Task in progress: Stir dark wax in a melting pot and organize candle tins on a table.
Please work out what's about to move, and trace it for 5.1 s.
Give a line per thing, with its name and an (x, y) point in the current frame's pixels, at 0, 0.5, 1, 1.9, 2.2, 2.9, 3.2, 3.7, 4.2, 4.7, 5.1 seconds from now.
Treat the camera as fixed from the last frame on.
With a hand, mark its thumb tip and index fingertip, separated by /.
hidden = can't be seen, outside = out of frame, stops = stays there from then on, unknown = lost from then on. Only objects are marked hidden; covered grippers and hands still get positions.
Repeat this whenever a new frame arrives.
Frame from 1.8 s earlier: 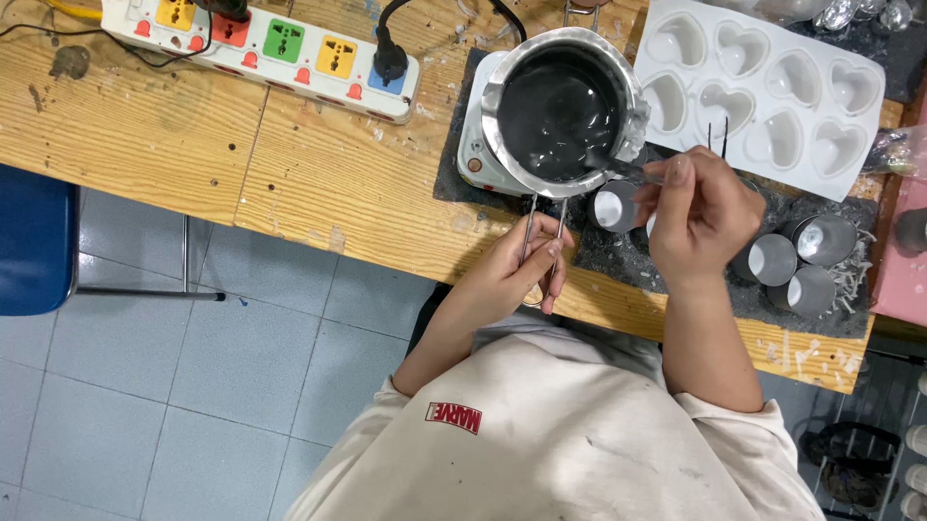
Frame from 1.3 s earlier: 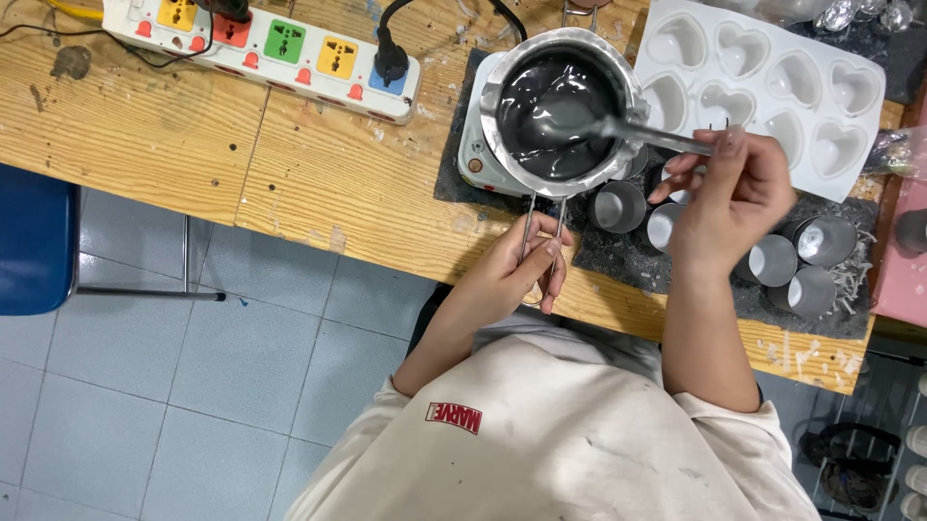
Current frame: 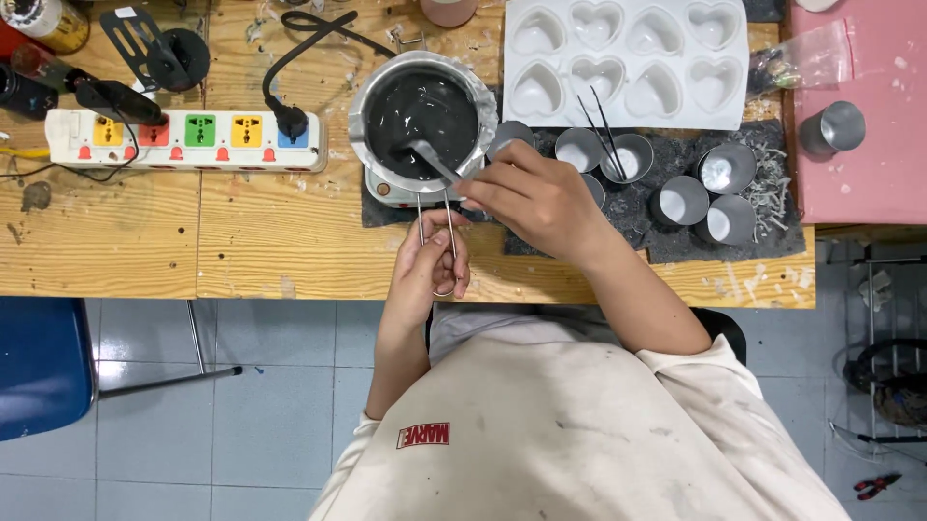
metal stirring spoon: (435, 161) (440, 140) (453, 134) (437, 151) (462, 141) (465, 136) (440, 150) (443, 135) (465, 150) (447, 131) (464, 146)
left hand: (441, 232)/(460, 223) (439, 236)/(459, 221) (437, 238)/(459, 221) (429, 236)/(459, 222) (430, 236)/(458, 219) (432, 235)/(460, 218) (432, 237)/(459, 218) (433, 237)/(460, 218) (433, 236)/(460, 217) (435, 232)/(460, 214) (403, 231)/(460, 211)
right hand: (465, 205)/(460, 184) (470, 184)/(457, 167) (475, 177)/(467, 159) (462, 193)/(454, 177) (476, 179)/(477, 166) (472, 172)/(473, 159) (457, 183)/(455, 169) (458, 168)/(453, 155) (472, 179)/(476, 168) (464, 178)/(453, 156) (619, 175)/(635, 151)

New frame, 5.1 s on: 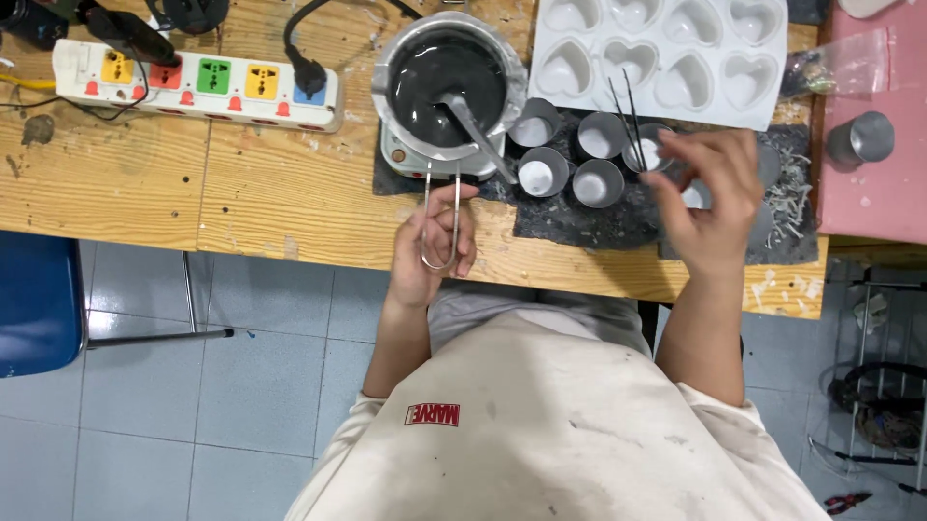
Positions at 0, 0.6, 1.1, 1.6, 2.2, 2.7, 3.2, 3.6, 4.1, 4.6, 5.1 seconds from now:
small metal candle tin: (535, 123) (543, 119) (546, 108) (555, 101) (540, 110) (562, 77) outside (695, 87) (725, 129) (719, 130) (727, 134)
left hand: (413, 207)/(473, 192) (503, 239)/(513, 227) (557, 221)/(549, 206) (555, 223)/(546, 215) (558, 222)/(546, 205) (557, 229)/(548, 217) (553, 227)/(545, 204) (502, 212)/(491, 198) (480, 184)/(459, 195) (488, 187)/(459, 195) (479, 182)/(462, 200)
right hand: (643, 168)/(663, 144) (584, 152)/(574, 133) (575, 119)/(581, 109) (580, 94)/(591, 91) (553, 134)/(562, 121) (578, 72)/(585, 69) (702, 28)/(706, 14) (687, 145)/(693, 133) (718, 174)/(724, 160) stops

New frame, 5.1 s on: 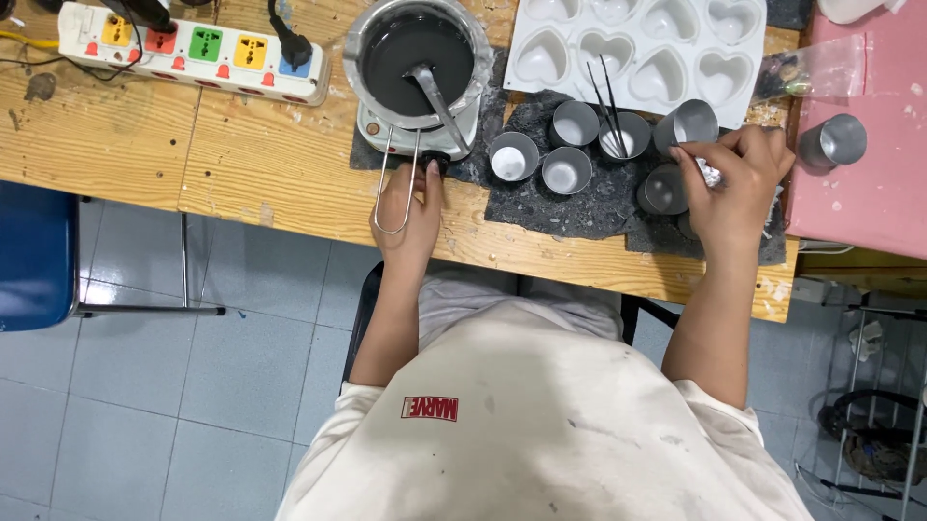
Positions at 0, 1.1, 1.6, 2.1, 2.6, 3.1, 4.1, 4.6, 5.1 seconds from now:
black tweezers: (607, 104) (607, 104) (613, 74) (740, 27) (830, 136) (867, 145) outside stops
small metal candle tin: (720, 156) (720, 156) (720, 156) (720, 156) (720, 156) (720, 156) (733, 144) (721, 144) hidden
small metal candle tin: (831, 142) (831, 142) (831, 142) (831, 142) (831, 142) (831, 142) (833, 119) (760, 133) (715, 138)
left hand: (439, 166)/(425, 185) (529, 179)/(527, 162) (538, 124)/(542, 94) (593, 132)/(591, 92) (624, 157)/(624, 114) (694, 202)/(714, 169) (702, 161)/(719, 151) (662, 165)/(687, 152) (655, 167)/(667, 129)
right hand: (676, 162)/(683, 155) (661, 164)/(669, 161) (596, 108)/(617, 84) (684, 80)/(692, 65) (776, 173)/(794, 169) (799, 178)/(821, 159) (801, 152)/(812, 147) (734, 173)/(745, 156) (691, 181)/(700, 163)

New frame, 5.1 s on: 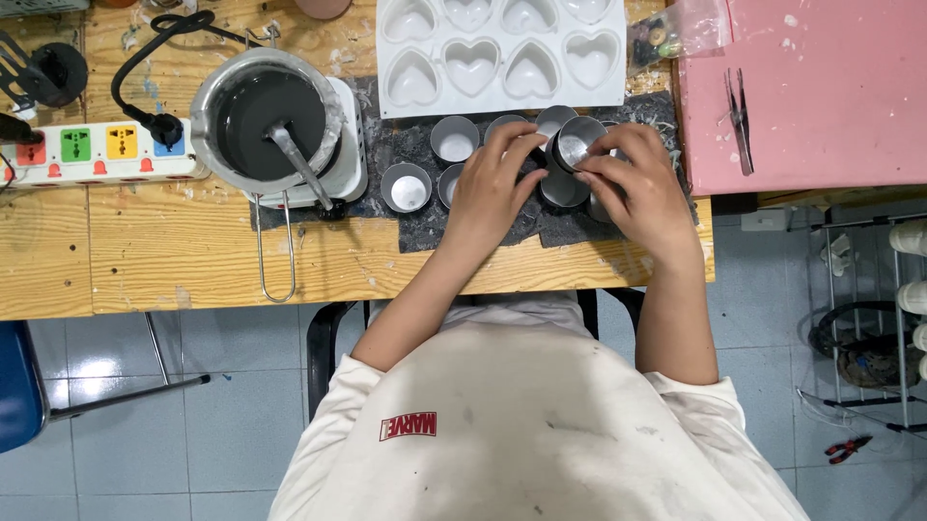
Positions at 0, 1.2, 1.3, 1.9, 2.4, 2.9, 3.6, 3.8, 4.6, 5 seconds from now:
small metal candle tin: (505, 132) (505, 132) (505, 132) (516, 136) (519, 131) (575, 25) (573, 104) (556, 112) hidden hidden
small metal candle tin: (579, 142) (572, 122) (572, 122) (572, 122) (572, 122) (572, 122) hidden hidden hidden hidden
left hand: (543, 175)/(540, 139) (529, 166)/(530, 156) (525, 171)/(527, 156) (540, 211)/(522, 187) (560, 209)/(525, 177) (560, 205)/(531, 178) (550, 181)/(533, 139) (543, 186)/(529, 149) (497, 203)/(466, 165) (500, 195)/(471, 162)
right hand: (580, 182)/(581, 164) (572, 163)/(590, 140) (559, 174)/(568, 153) (519, 166)/(526, 158) (530, 140)/(535, 135) (595, 34)/(603, 30) (571, 138)/(584, 130) (559, 150)/(570, 135) (493, 153)/(490, 147) (490, 144)/(487, 135)

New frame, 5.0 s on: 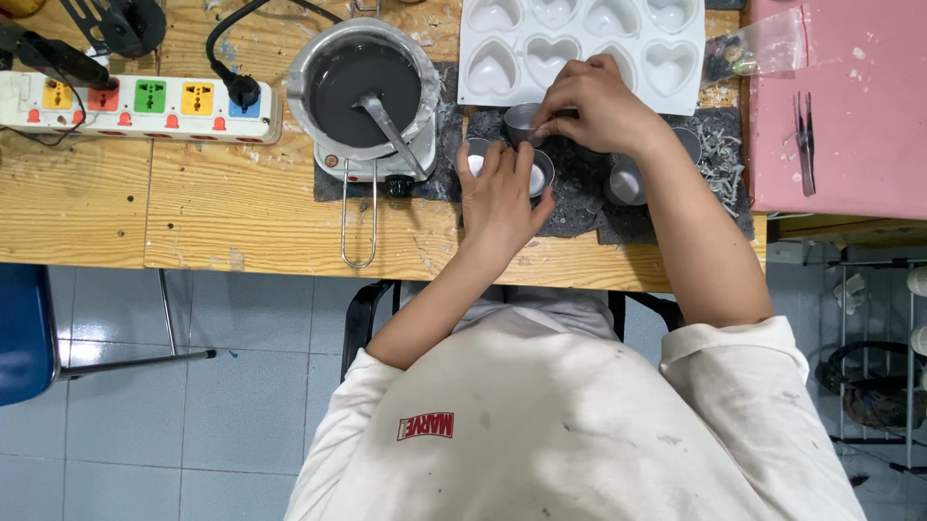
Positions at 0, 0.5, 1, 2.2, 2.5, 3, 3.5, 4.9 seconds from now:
small metal candle tin: (536, 172) (536, 172) (528, 168) (574, 103) (518, 120) (513, 120) (515, 119) (602, 64)
small metal candle tin: (523, 122) (528, 117) (524, 126) (524, 126) hidden hidden hidden (592, 77)
left hand: (548, 189)/(524, 153) (544, 194)/(523, 139) (518, 224)/(514, 194) (557, 220)/(534, 170) (558, 217)/(525, 176) (556, 208)/(520, 165) (556, 209)/(520, 165) (562, 174)/(531, 125)
right hand: (541, 138)/(540, 129) (549, 127)/(548, 107) (538, 201)/(532, 189) (592, 116)/(593, 112) (524, 141)/(523, 133) (514, 149)/(521, 142) (514, 148)/(523, 142) (624, 79)/(634, 66)

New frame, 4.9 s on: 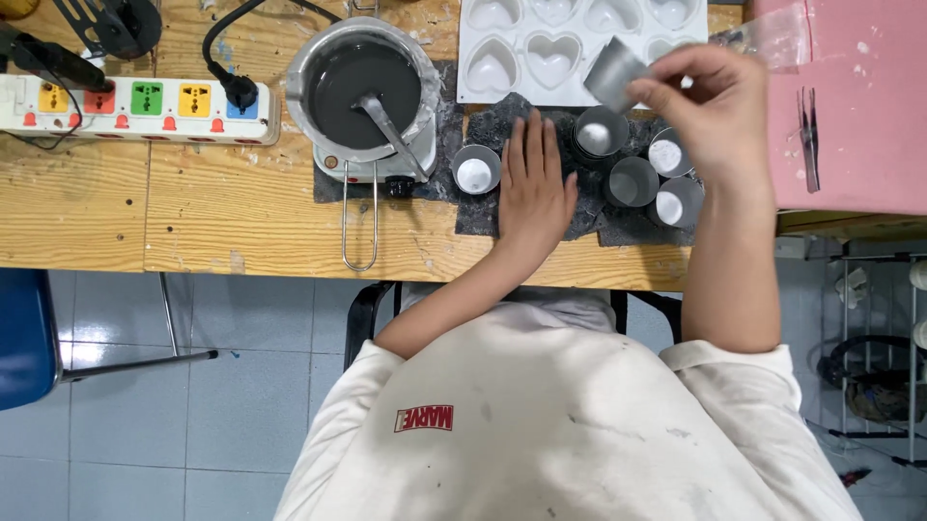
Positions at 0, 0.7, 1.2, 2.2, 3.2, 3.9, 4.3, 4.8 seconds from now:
small metal candle tin: (475, 169) (475, 169) (475, 169) (475, 169) (482, 171) (489, 159) (497, 148) (552, 71)
small metal candle tin: (621, 71) (644, 123) (600, 131) (567, 121) (537, 135) stops
small metal candle tin: (608, 82) (629, 136) (582, 146) (537, 151) hidden hidden hidden hidden
left hand: (574, 178)/(543, 129) (580, 163)/(549, 109) (568, 201)/(544, 153) (561, 228)/(537, 184) (527, 256)/(511, 212) (544, 258)/(507, 200) (541, 254)/(508, 198) (536, 247)/(512, 204)
right hand: (641, 85)/(652, 72) (650, 147)/(666, 139) (596, 168)/(606, 158) (563, 151)/(569, 144) (488, 201)/(490, 192) (497, 155)/(504, 153) (497, 132)/(502, 132) (564, 61)/(571, 66)

